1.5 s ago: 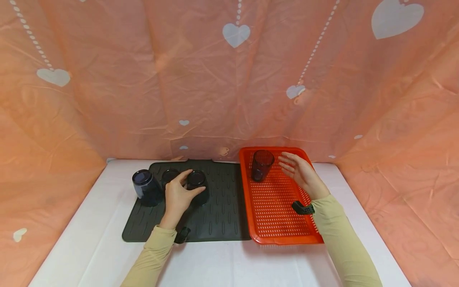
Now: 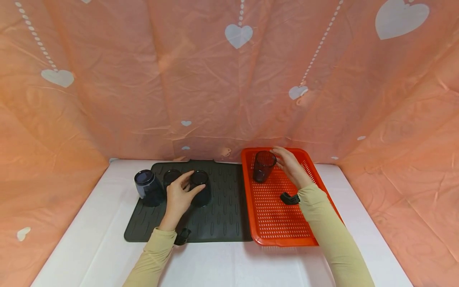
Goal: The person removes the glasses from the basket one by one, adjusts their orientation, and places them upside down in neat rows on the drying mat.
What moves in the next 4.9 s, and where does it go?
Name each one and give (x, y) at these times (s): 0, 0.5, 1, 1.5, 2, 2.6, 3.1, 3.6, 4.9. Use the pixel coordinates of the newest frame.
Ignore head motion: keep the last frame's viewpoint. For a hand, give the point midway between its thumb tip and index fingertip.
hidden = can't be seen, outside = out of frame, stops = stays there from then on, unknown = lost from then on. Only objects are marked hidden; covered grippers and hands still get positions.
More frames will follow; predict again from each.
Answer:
dark purple translucent glass: (263, 166) (263, 166) (263, 166) (264, 166) (264, 167) (265, 168) (268, 173) (273, 173) (262, 160)

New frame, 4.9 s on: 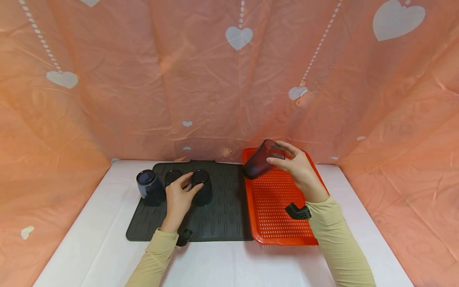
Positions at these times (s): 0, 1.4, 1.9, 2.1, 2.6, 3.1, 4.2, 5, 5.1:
dark purple translucent glass: (263, 159) (236, 161) (231, 163) (231, 165) (229, 167) (228, 167) (224, 172) (220, 170) (220, 170)
left hand: (195, 179) (200, 176) (207, 175) (209, 175) (212, 175) (215, 175) (208, 172) (208, 169) (209, 169)
right hand: (269, 150) (249, 151) (246, 153) (245, 154) (243, 156) (243, 158) (241, 166) (261, 164) (265, 164)

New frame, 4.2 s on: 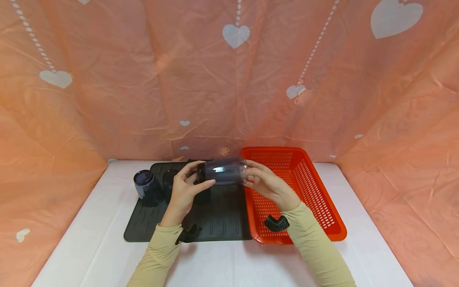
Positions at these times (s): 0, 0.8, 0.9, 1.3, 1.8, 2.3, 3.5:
dark purple translucent glass: (222, 171) (218, 170) (218, 170) (219, 172) (223, 175) (224, 180) (229, 186)
left hand: (206, 172) (206, 169) (206, 168) (210, 169) (214, 173) (221, 174) (228, 181)
right hand: (239, 166) (260, 163) (263, 163) (271, 165) (274, 166) stops

